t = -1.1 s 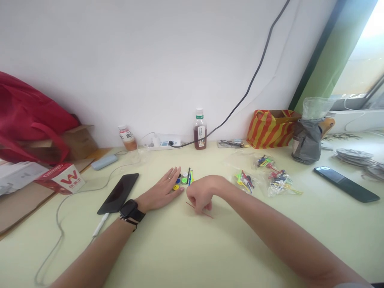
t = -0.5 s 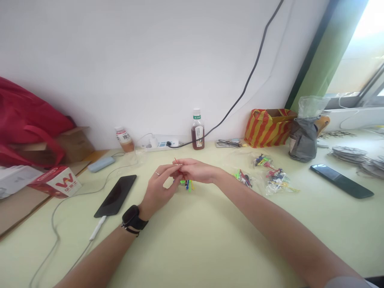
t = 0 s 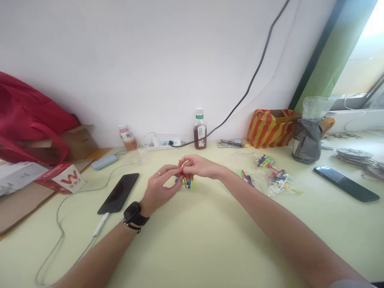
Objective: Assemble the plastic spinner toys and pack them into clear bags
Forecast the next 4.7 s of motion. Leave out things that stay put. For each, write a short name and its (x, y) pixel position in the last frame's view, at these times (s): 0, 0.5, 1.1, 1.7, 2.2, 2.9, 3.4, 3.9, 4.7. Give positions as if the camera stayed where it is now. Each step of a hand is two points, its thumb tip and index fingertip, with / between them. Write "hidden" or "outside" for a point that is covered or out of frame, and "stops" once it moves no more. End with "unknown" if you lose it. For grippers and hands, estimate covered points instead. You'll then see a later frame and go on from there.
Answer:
red plastic spinner stick: (182, 167) (201, 178) (203, 181) (204, 183) (197, 188) (195, 184) stops
small red plastic spinner piece: (179, 174) (185, 190) (184, 188) stops
clear bag of colorful spinner parts: (247, 178) (247, 178) (247, 178) (247, 178) (247, 178) (247, 178) (247, 178) (243, 182) (219, 184)
left hand: (180, 177)/(185, 172) (185, 193)/(186, 193) (185, 186)/(191, 172) (186, 188)/(190, 171) (188, 195)/(189, 171) (190, 194)/(192, 177) (188, 188)/(193, 176) (188, 188)/(191, 174) (198, 198)/(204, 183)
right hand: (183, 174)/(180, 170) (204, 181)/(201, 181) (195, 180)/(191, 179) (191, 177)/(193, 178) (194, 184)/(192, 177) (197, 181)/(192, 176) (193, 180)/(191, 177) (231, 181)/(230, 174) (217, 177)/(227, 174)

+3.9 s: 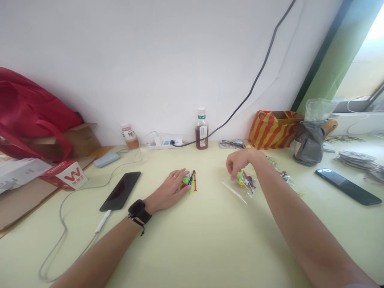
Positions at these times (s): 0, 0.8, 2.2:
clear bag of colorful spinner parts: (244, 182) (220, 183) (223, 176)
left hand: (189, 187)/(192, 173) (199, 198)/(205, 182) (193, 187)/(198, 173)
right hand: (232, 181)/(232, 174) (218, 177)/(228, 174) (220, 155)/(224, 154)

